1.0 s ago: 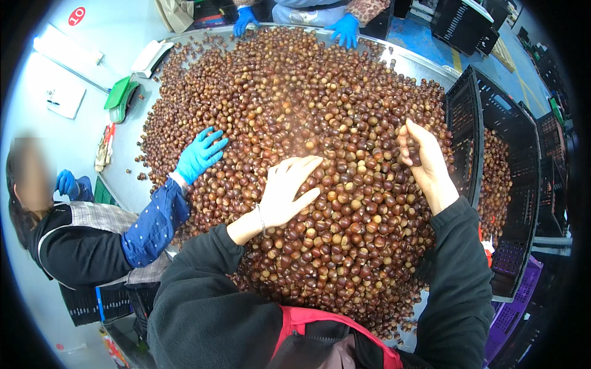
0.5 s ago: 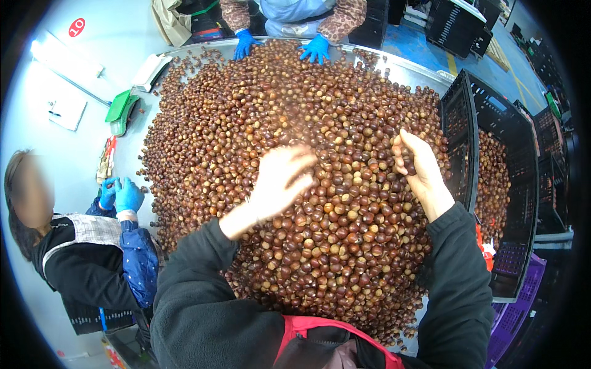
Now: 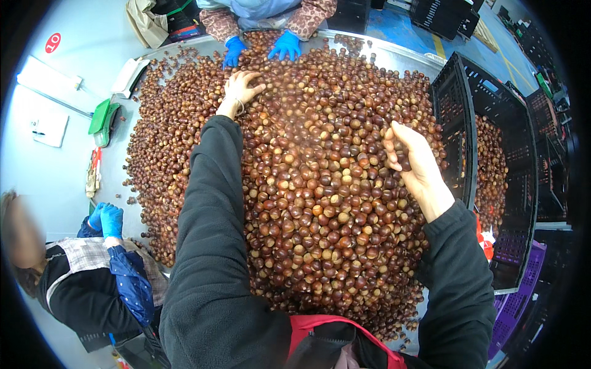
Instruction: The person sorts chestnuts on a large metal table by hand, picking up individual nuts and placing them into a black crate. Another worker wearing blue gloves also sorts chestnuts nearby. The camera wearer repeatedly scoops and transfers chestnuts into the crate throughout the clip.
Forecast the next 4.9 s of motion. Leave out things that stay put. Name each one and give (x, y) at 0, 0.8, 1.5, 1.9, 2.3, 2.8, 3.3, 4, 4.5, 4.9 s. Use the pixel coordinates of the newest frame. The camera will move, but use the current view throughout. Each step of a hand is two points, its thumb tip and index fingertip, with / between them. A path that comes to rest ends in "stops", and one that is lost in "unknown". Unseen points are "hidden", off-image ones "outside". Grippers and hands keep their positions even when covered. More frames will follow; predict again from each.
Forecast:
small handful of brown chestnuts: (400, 150) (402, 151) (403, 151) (403, 151) (403, 152) (408, 146) (395, 196) (343, 321) (316, 323) (404, 289)
left hand: (263, 86)/(257, 73) (289, 166)/(297, 145) (296, 195)/(303, 172) (296, 193)/(302, 172) (294, 191)/(305, 172) (304, 187)/(310, 168) (311, 179)/(312, 154) (259, 297)/(265, 289) (272, 323)/(278, 315) (277, 330)/(281, 323)

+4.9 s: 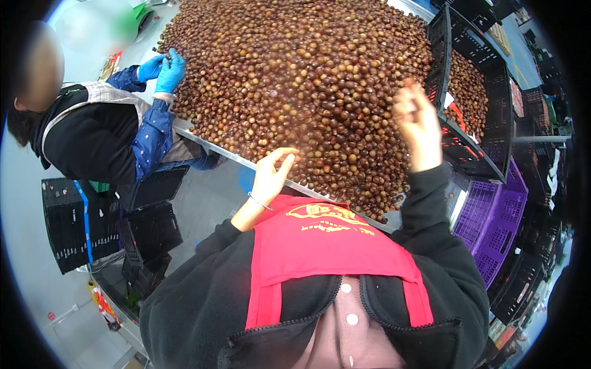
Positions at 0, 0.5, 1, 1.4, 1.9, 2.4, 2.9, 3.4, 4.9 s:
dark brown chestnut: hidden hidden hidden hidden (307, 35) (293, 29) hidden hidden hidden
left hand: (293, 157)/(296, 153) (269, 133)/(274, 130) (254, 62)/(256, 56) (273, 53)/(276, 49) (307, 40)/(313, 33) (293, 33)/(295, 23) (445, 28)/(456, 8) (227, 22)/(228, 18) (338, 34)/(345, 25)
right hand: (415, 87)/(406, 85) (458, 82)/(464, 87) (445, 102)/(467, 101) (448, 105)/(462, 105) (446, 104)/(460, 106) (445, 101)/(458, 103) (439, 98)/(452, 96) (439, 100)/(450, 101) (445, 91)/(452, 93)

